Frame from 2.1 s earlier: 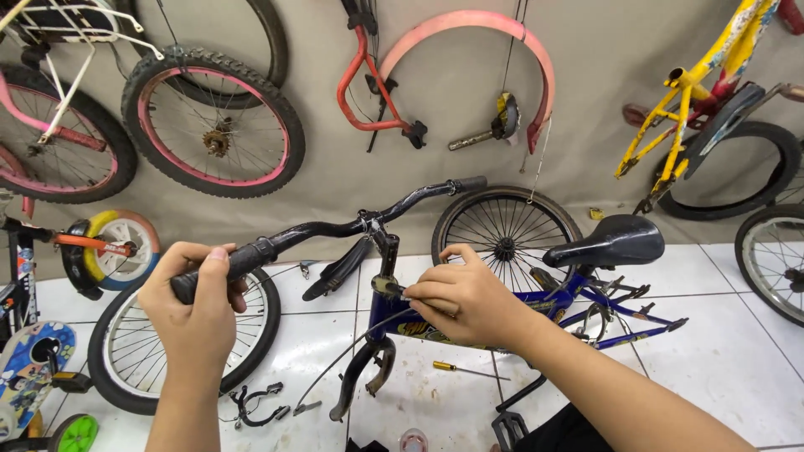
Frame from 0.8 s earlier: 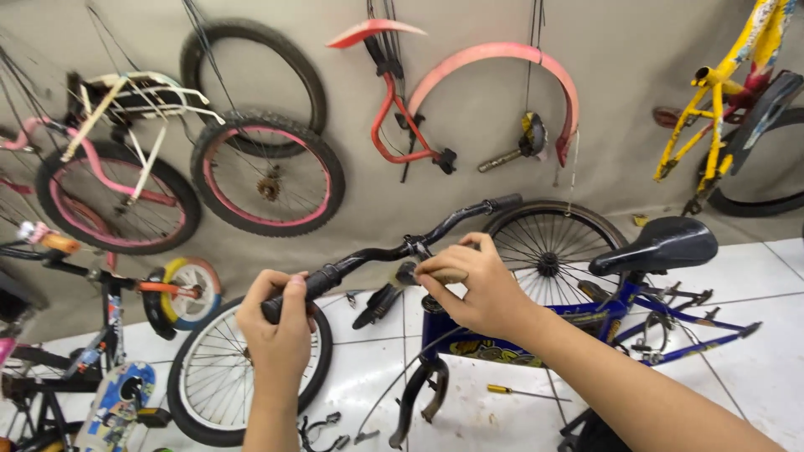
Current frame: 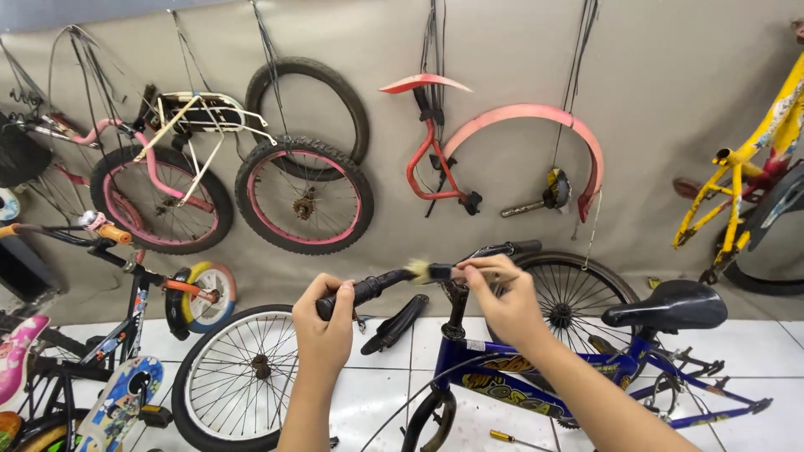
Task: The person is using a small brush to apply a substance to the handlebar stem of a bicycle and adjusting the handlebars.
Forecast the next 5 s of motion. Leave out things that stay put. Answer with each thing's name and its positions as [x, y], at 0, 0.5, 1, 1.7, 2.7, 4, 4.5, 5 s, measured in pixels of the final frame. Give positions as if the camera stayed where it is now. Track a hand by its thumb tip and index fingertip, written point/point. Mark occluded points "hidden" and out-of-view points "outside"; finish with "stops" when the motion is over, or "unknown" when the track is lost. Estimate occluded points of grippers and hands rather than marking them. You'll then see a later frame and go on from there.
small wooden-handled paintbrush: [457, 272] [462, 270] [475, 275] [508, 258] [546, 245] [488, 267] [499, 261] [472, 230]
right hand: [467, 272]/[458, 270] [474, 268]/[463, 267] [481, 270]/[474, 273] [513, 253]/[505, 259] [552, 242]/[547, 245] [494, 265]/[484, 267] [511, 252]/[501, 260] [473, 216]/[472, 233]

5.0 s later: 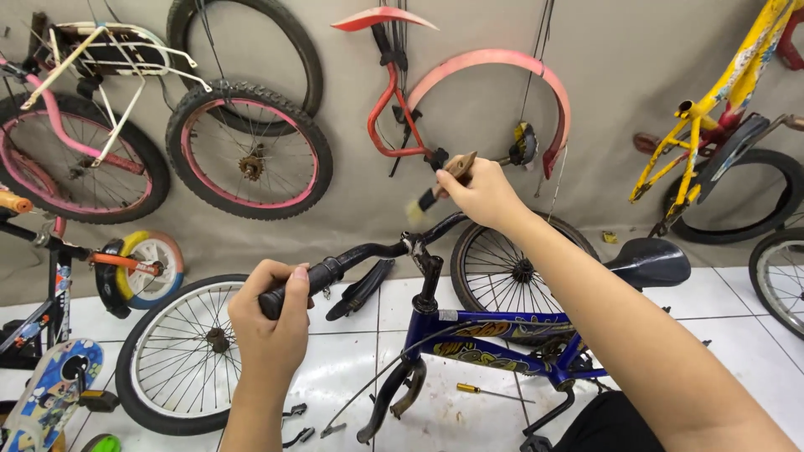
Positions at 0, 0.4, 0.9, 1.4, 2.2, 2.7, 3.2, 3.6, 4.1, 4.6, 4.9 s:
small wooden-handled paintbrush: [440, 188] [464, 188] [502, 218] [451, 239] [444, 247] [443, 237] [449, 244] [440, 258] [440, 257] [455, 225] [447, 214]
left hand: [298, 271]/[305, 292] [292, 271]/[302, 292] [294, 272]/[304, 296] [300, 272]/[309, 292] [301, 260]/[308, 283] [302, 262]/[311, 279] [302, 260]/[309, 281] [301, 261]/[309, 280] [302, 261]/[310, 283] [304, 264]/[314, 277] [303, 267]/[313, 283]
right hand: [441, 173]/[440, 191] [467, 175]/[462, 188] [497, 218]/[497, 213] [453, 240]/[447, 239] [443, 249]/[446, 252] [447, 243]/[443, 236] [450, 241]/[448, 244] [436, 258]/[437, 257] [438, 264]/[434, 261] [453, 220]/[451, 222] [452, 205]/[446, 216]

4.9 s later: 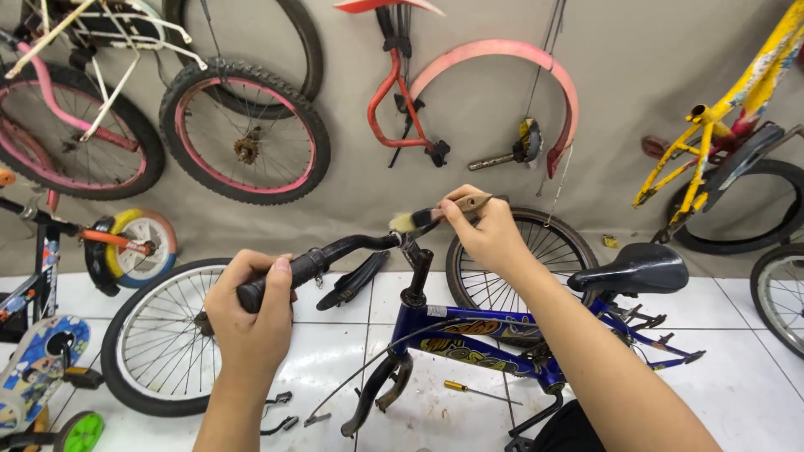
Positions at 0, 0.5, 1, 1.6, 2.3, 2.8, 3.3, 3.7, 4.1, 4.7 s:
small wooden-handled paintbrush: [440, 212] [468, 204] [495, 206] [460, 232] [433, 245] [437, 248] [454, 220] [437, 238] [434, 229] [440, 244]
left hand: [280, 261]/[291, 279] [281, 262]/[288, 285] [277, 259]/[287, 280] [277, 258]/[288, 279] [311, 264]/[312, 290] stops
right hand: [446, 203]/[439, 213] [469, 202]/[468, 207] [493, 210]/[491, 204] [469, 227]/[457, 229] [429, 243]/[433, 243] [436, 243]/[436, 252] [452, 222]/[450, 225] [434, 239]/[436, 242] [434, 237]/[432, 228] [437, 245]/[435, 246]

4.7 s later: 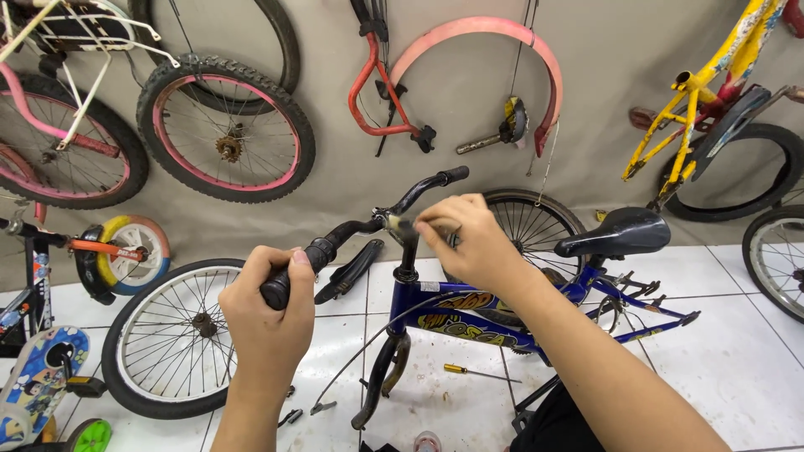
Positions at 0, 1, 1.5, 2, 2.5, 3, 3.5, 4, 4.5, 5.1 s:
small wooden-handled paintbrush: [422, 227] [443, 221] [431, 221] [428, 213] [419, 222] [431, 219] [444, 198] [450, 188] [444, 204] [485, 182]
left hand: [298, 256]/[299, 278] [279, 254]/[282, 278] [278, 258]/[281, 280] [278, 259]/[283, 280] [279, 258]/[283, 281] [278, 258]/[282, 281] [276, 259]/[282, 283] [271, 261]/[280, 280] stops
right hand: [419, 229]/[418, 230] [447, 209]/[438, 226] [434, 214]/[427, 223] [429, 214]/[423, 213] [423, 219]/[416, 216] [434, 211]/[423, 221] [443, 198]/[436, 199] [457, 187]/[442, 189] [452, 199]/[436, 204] [487, 180]/[478, 183]

